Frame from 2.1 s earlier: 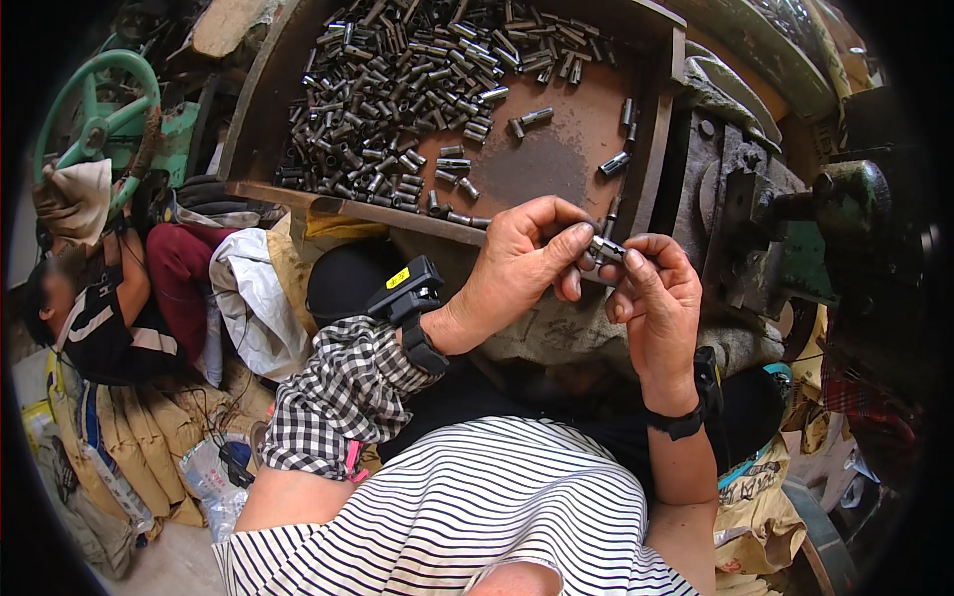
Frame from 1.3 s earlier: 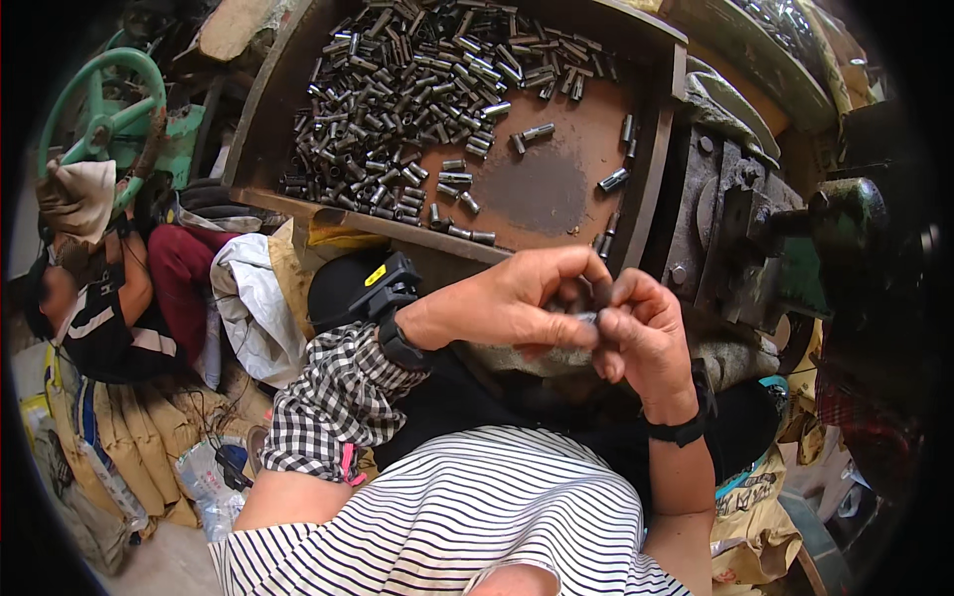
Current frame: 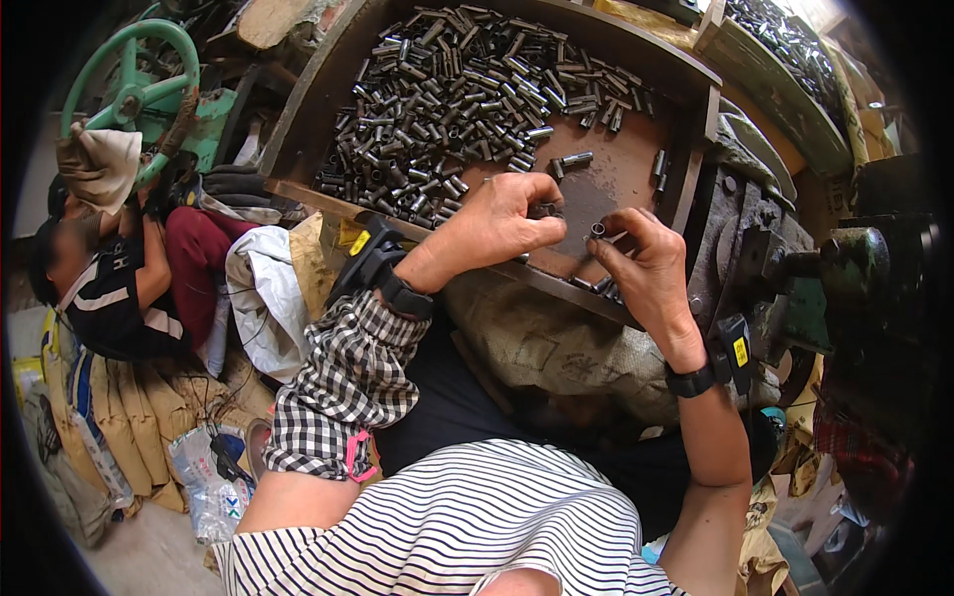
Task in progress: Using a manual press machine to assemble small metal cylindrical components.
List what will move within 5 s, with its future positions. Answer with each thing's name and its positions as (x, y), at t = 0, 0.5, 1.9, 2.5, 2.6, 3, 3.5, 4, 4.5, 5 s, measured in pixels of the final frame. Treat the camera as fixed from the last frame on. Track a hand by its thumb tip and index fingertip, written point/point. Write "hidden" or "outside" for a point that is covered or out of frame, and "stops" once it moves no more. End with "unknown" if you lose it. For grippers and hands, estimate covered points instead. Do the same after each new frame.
hollow steel cylinder: (599, 231) (620, 258) (611, 257) hidden hidden hidden hidden hidden hidden hidden
long shiny steel cylinder: (577, 158) (577, 158) (577, 158) (577, 158) (592, 165) (631, 254) (649, 246) (653, 247) (644, 250) (640, 258)
short dark steel sleeve: (556, 168) (556, 168) (556, 168) (556, 168) (556, 168) (574, 180) (598, 197) (611, 221) (612, 223) (612, 231)
short dark steel sleeve: hidden hidden hidden (510, 171) (515, 174) (537, 187) (565, 204) (593, 222) (592, 225) (593, 231)
left hand: (557, 223)/(554, 215) (576, 228)/(588, 222) (579, 262)/(608, 233) (518, 184)/(525, 159) (512, 196)/(516, 169) (542, 178)/(551, 170) (602, 215)/(599, 203) (627, 244)/(629, 241) (626, 245)/(628, 244) (631, 261)/(625, 256)
right hand: (595, 244)/(606, 234) (623, 252)/(635, 254) (627, 251)/(619, 259) (599, 167)/(599, 159) (604, 175)/(608, 164) (636, 272)/(651, 255) (657, 255)/(658, 253) (664, 253)/(664, 242) (661, 258)/(665, 246) (658, 263)/(657, 259)

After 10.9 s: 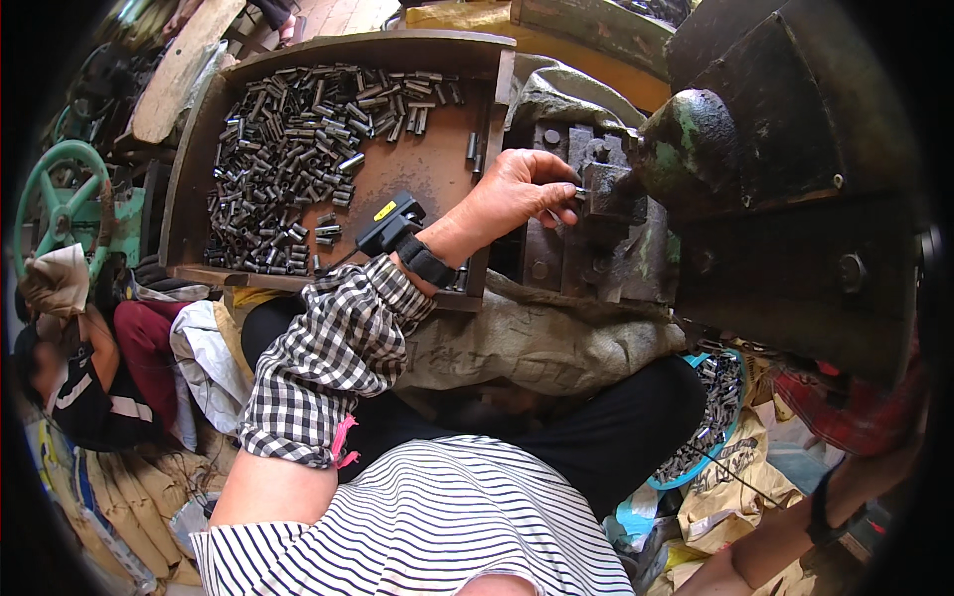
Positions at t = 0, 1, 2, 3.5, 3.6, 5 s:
small steel cylinder assembly: hidden hidden (468, 236) (477, 219) (478, 218) (463, 224)
green press handwheel with red plaid cloth: (857, 410) (809, 365) stops
left hand: (575, 190)/(580, 183) (385, 252)/(382, 236) (446, 260)/(439, 245) (453, 218)/(463, 216) (454, 218)/(464, 216) (440, 220)/(444, 218)

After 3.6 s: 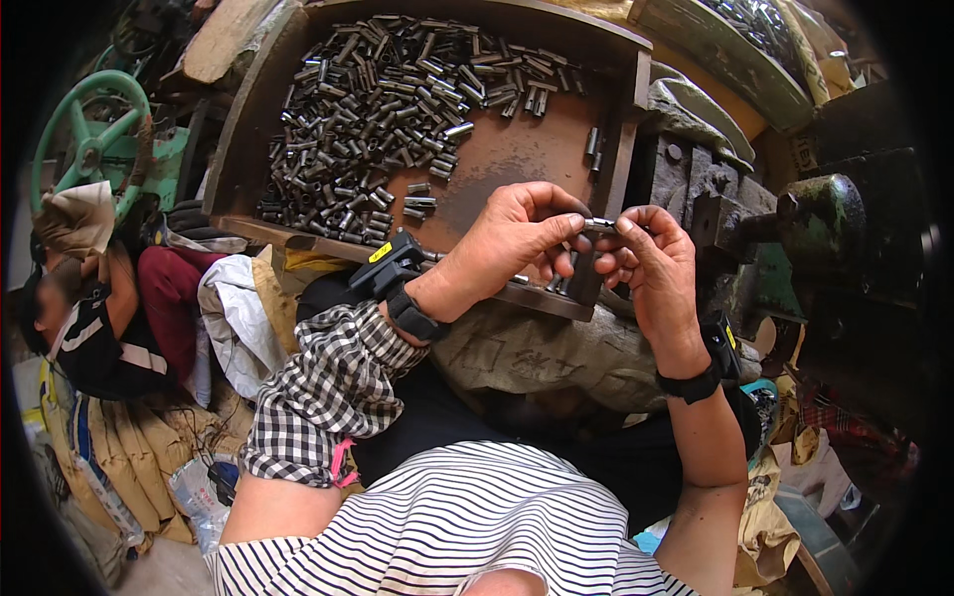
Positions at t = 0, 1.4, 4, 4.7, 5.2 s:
left hand: (577, 219)/(582, 219) (561, 218)/(562, 217) (370, 194)/(359, 171) (454, 230)/(446, 189) (476, 236)/(480, 201)
right hand: (629, 220)/(624, 221) (666, 352)/(688, 312) (733, 502)/(787, 475) (339, 174)/(327, 124) (404, 227)/(381, 188)

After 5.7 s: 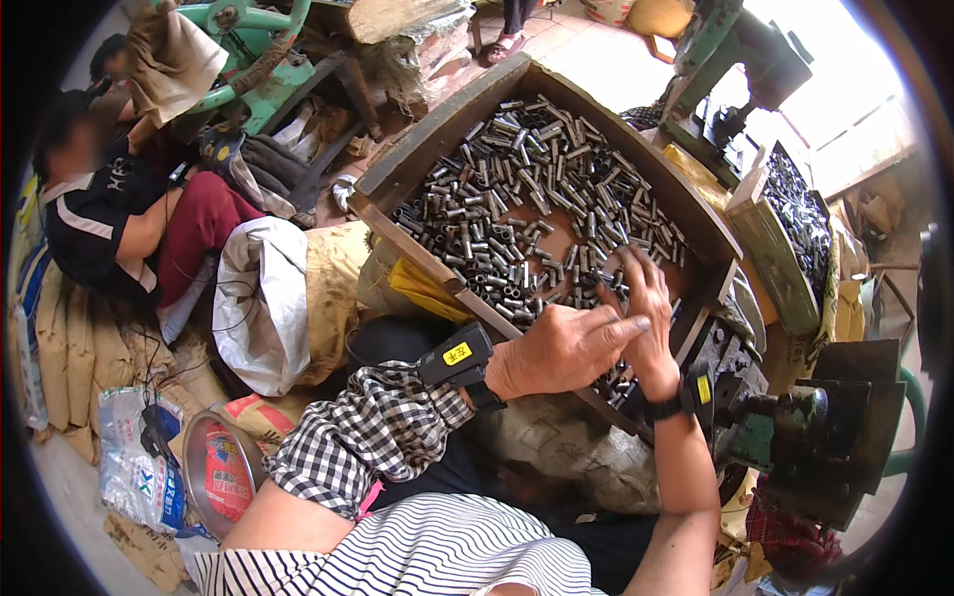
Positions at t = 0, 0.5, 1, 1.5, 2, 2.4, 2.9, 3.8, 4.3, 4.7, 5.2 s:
small steel cylinder assembly: hidden hidden hidden hidden hidden hidden (647, 375) (655, 377) (652, 377) (653, 379) (648, 395)
left hand: (613, 343)/(642, 316) (583, 334)/(590, 323) (577, 340)/(588, 332) (581, 327)/(586, 320) (613, 336)/(601, 322) (617, 341)/(611, 329) (646, 367)/(642, 365) (641, 354)/(643, 351) (643, 364)/(647, 361) (645, 367)/(647, 363) (644, 392)/(644, 381)
right hand: (599, 302)/(618, 258) (635, 326)/(636, 299) (570, 231)/(578, 204) (666, 314)/(674, 291) (638, 336)/(648, 335) (648, 348)/(659, 337) (651, 378)/(641, 372) (666, 382)/(663, 378) (670, 381)/(662, 377) (672, 380)/(664, 378) (668, 393)/(663, 387)

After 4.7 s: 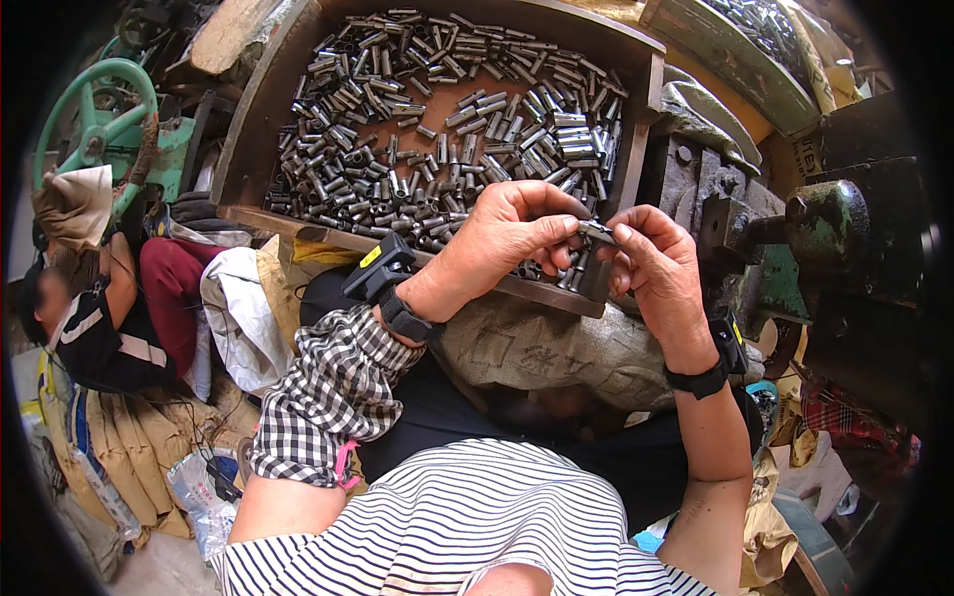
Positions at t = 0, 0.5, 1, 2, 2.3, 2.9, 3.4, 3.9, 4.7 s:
small steel cylinder assembly: (596, 232) (593, 254) (570, 288) hidden hidden hidden hidden hidden hidden
hollow steel cylinder: hidden hidden hidden (609, 238) (599, 237) (578, 236) (592, 231) stops
left hand: (573, 221)/(581, 215) (578, 254)/(581, 239) (584, 305)/(598, 266) (524, 241)/(522, 212) (520, 242)/(512, 205) (523, 233)/(507, 219) (565, 217)/(566, 211) stops
right hand: (624, 225)/(615, 226) (619, 244)/(614, 238) (591, 278)/(594, 263) (596, 249)/(614, 238) (585, 252)/(605, 241) (588, 249)/(597, 237) (610, 235)/(607, 229) stops

